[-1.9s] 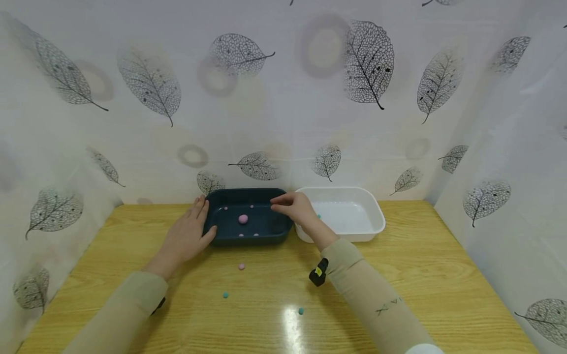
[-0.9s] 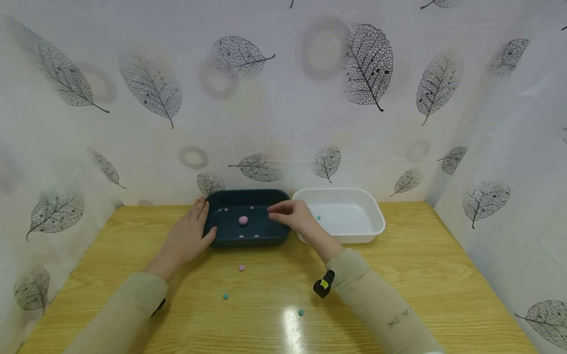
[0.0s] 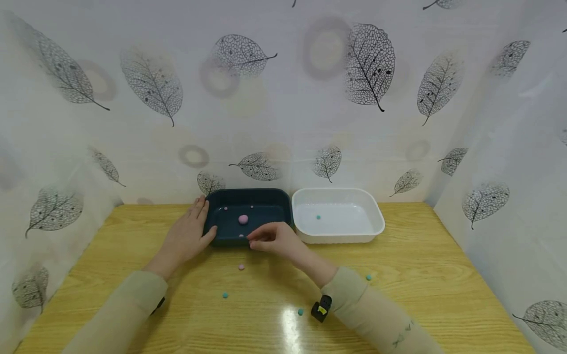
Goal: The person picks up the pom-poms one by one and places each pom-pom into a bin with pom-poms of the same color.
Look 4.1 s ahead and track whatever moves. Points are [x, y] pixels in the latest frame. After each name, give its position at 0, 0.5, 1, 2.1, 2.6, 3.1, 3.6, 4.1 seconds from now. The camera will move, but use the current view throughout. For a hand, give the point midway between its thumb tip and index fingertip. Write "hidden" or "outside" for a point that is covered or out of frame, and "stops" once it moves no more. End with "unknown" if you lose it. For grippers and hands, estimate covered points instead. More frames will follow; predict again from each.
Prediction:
right hand: [249, 243] [243, 259] [244, 261] [238, 269] [240, 268] [243, 270] [240, 266] [240, 259]

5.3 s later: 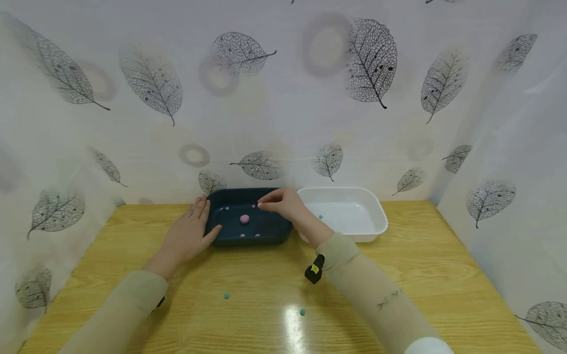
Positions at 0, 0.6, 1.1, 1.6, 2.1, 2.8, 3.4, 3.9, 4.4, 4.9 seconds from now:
small pink pom-pom: [260, 205] [270, 196] [254, 217] stops
right hand: [257, 204] [268, 195] [270, 194] [286, 190] [318, 185] [356, 189] [365, 204] unknown

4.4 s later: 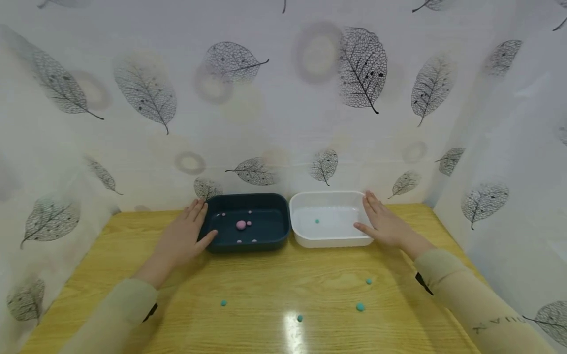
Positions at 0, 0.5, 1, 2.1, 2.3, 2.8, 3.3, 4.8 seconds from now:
small teal pom-pom: [223, 303] [223, 303] [223, 303] [223, 303] [223, 303] [224, 301] [225, 300] [256, 281]
left hand: [210, 220] [210, 227] [212, 249] [224, 287] [225, 291] [228, 299] [228, 301] [258, 283]

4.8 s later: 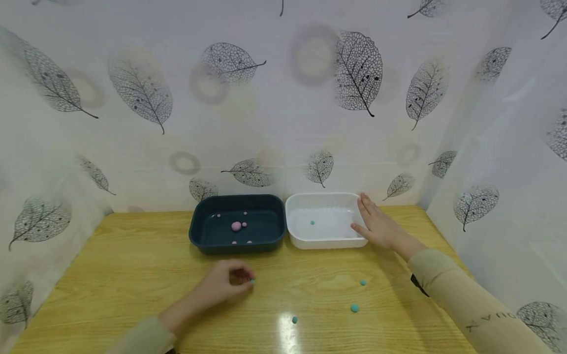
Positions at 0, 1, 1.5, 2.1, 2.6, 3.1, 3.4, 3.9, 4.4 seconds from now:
small teal pom-pom: [252, 282] [290, 257] [300, 232] [305, 211] [304, 208] [301, 224] stops
left hand: [253, 284] [292, 256] [301, 233] [306, 212] [306, 208] [305, 207] [304, 208] [295, 213] [292, 226]

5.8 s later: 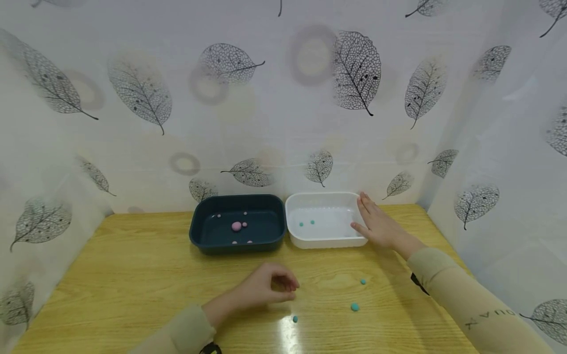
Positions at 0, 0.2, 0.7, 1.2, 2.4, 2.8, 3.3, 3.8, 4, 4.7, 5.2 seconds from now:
small teal pom-pom: [295, 319] [295, 319] [295, 319] [296, 319] [296, 315] [298, 310] [299, 289] [299, 271] [301, 264] [310, 239] [311, 227]
left hand: [296, 293] [297, 303] [297, 314] [296, 319] [297, 317] [298, 311] [299, 292] [300, 270] [301, 264] [310, 240] [312, 226]

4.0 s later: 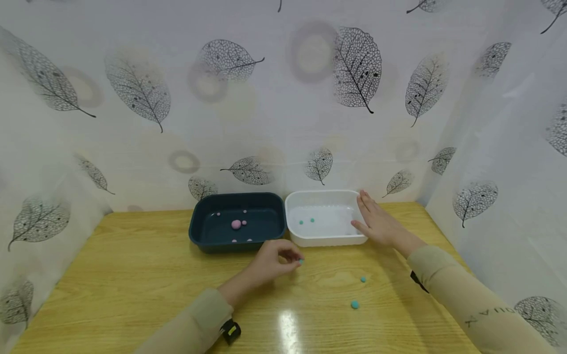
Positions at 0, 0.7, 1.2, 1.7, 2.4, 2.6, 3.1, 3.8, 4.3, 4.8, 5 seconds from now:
small teal pom-pom: [301, 262] [310, 237] [311, 225] [312, 215] [309, 210] hidden hidden hidden hidden hidden hidden
left hand: [301, 262] [310, 238] [312, 224] [313, 215] [311, 209] [311, 209] [310, 210] [318, 216] [329, 230] [341, 250] [346, 260]

